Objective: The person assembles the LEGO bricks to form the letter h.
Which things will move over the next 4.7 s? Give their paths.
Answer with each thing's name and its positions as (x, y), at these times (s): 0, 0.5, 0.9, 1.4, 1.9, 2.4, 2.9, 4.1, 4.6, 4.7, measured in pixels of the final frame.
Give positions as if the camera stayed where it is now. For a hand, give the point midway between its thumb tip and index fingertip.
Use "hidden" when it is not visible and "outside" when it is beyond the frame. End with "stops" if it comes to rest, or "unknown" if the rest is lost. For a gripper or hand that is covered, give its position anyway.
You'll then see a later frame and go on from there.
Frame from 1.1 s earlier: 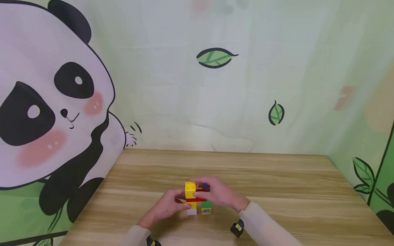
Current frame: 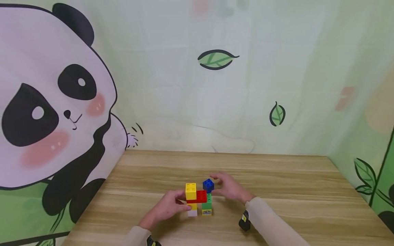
blue square LEGO brick: (208, 185) (208, 185) (209, 185) (211, 184) (221, 182) (223, 180) (222, 182) (207, 179) (202, 180) (202, 180)
right hand: (207, 179) (205, 179) (204, 179) (208, 179) (216, 178) (217, 176) (214, 177) (205, 174) (198, 174) (198, 174)

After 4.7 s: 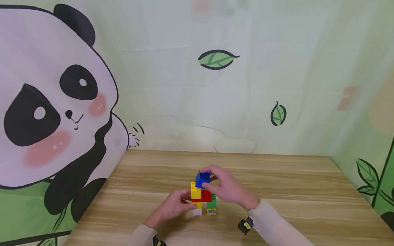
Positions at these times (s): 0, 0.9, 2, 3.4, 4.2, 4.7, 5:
blue square LEGO brick: (203, 180) (204, 178) (205, 179) (196, 182) stops

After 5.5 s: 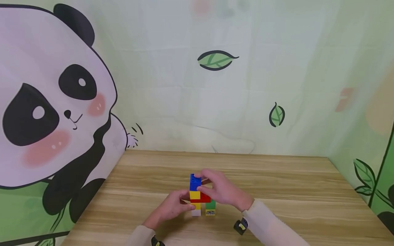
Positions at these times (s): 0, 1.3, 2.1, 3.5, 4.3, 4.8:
right hand: (193, 180) (193, 179) (193, 180) (192, 178) (201, 182) (206, 192)

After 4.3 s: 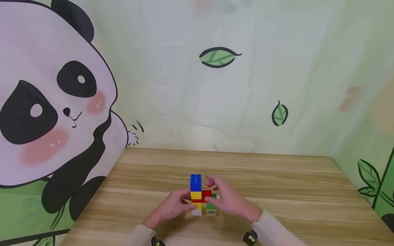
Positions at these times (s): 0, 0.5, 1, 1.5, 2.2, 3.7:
blue square LEGO brick: (196, 182) (196, 184) (200, 183) (203, 174) (206, 166) (208, 171)
multicolored LEGO brick assembly: (202, 200) (203, 201) (206, 201) (209, 198) (211, 192) (213, 193)
left hand: (197, 194) (197, 195) (200, 196) (203, 193) (205, 189) (207, 191)
right hand: (202, 181) (207, 192) (210, 193) (214, 192) (216, 189) (215, 188)

